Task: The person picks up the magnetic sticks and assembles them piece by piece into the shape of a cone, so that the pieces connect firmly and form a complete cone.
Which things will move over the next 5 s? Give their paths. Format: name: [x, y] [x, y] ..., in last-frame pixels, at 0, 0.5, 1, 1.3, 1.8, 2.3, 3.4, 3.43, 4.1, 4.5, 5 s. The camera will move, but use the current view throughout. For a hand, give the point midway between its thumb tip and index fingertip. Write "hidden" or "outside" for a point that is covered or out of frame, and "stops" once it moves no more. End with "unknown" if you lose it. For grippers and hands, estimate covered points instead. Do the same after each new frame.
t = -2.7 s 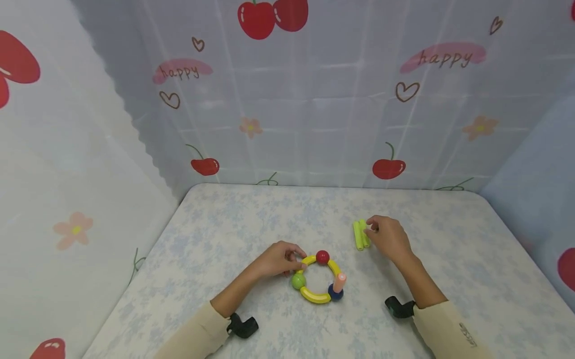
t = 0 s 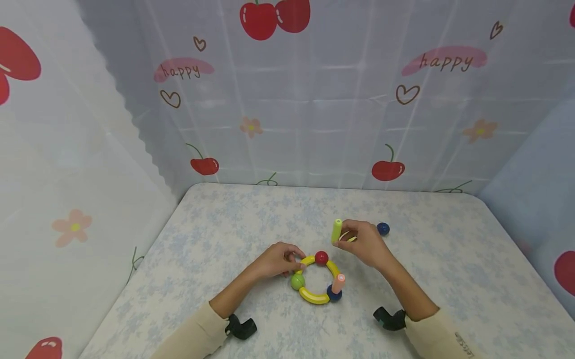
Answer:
lime green magnetic stick: [337, 232] [326, 242] [324, 245] [324, 245] [324, 246] [326, 245] [346, 271] [346, 272] [343, 278] stops
pink magnetic stick: [339, 283] [339, 283] [339, 283] [339, 283] [338, 283] [336, 284] [306, 282] [306, 282] [300, 271] stops
left hand: [308, 264] [308, 264] [308, 264] [306, 265] [304, 271] [303, 271] [315, 259] [316, 259] [318, 255] [306, 261] [306, 262]
right hand: [337, 240] [327, 250] [325, 251] [324, 256] [326, 261] [332, 260] [355, 281] [356, 282] [356, 278] [353, 244] [353, 234]

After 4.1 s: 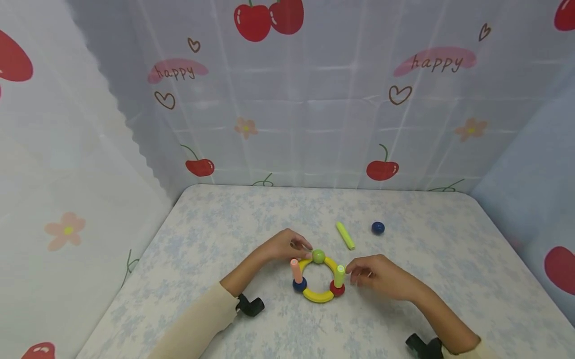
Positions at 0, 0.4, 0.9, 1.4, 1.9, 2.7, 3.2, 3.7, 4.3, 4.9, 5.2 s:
lime green magnetic stick: [345, 235] [345, 235] [343, 235] [344, 235] [339, 240] [330, 236] [326, 235] [323, 240] [319, 243] stops
left hand: [314, 255] [302, 261] stops
right hand: [351, 276] [349, 243] [348, 233] [350, 237] [349, 246] [339, 244] [330, 244] [324, 248] [322, 251] [342, 233] [361, 222]

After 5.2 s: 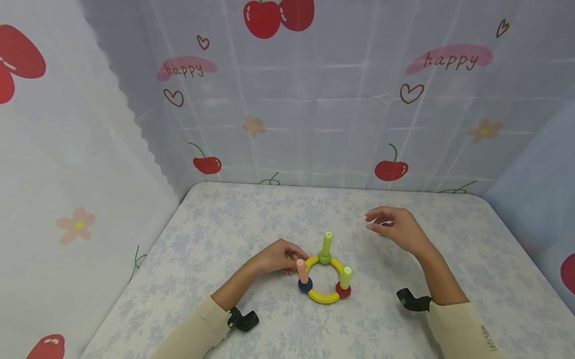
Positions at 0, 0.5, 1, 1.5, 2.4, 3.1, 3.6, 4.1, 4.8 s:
lime green magnetic stick: [327, 244] [327, 244] [327, 244] [327, 244] [327, 244] [327, 244] [326, 246] [324, 250] [325, 258]
dark blue magnetic ball: [386, 229] [386, 229] [382, 231] [370, 228] [340, 225] [330, 230] [327, 232] [324, 239] [322, 248]
right hand: [369, 223] [385, 225] [381, 232] [371, 228] [343, 226] [332, 232] [331, 232] [328, 240] [330, 246]

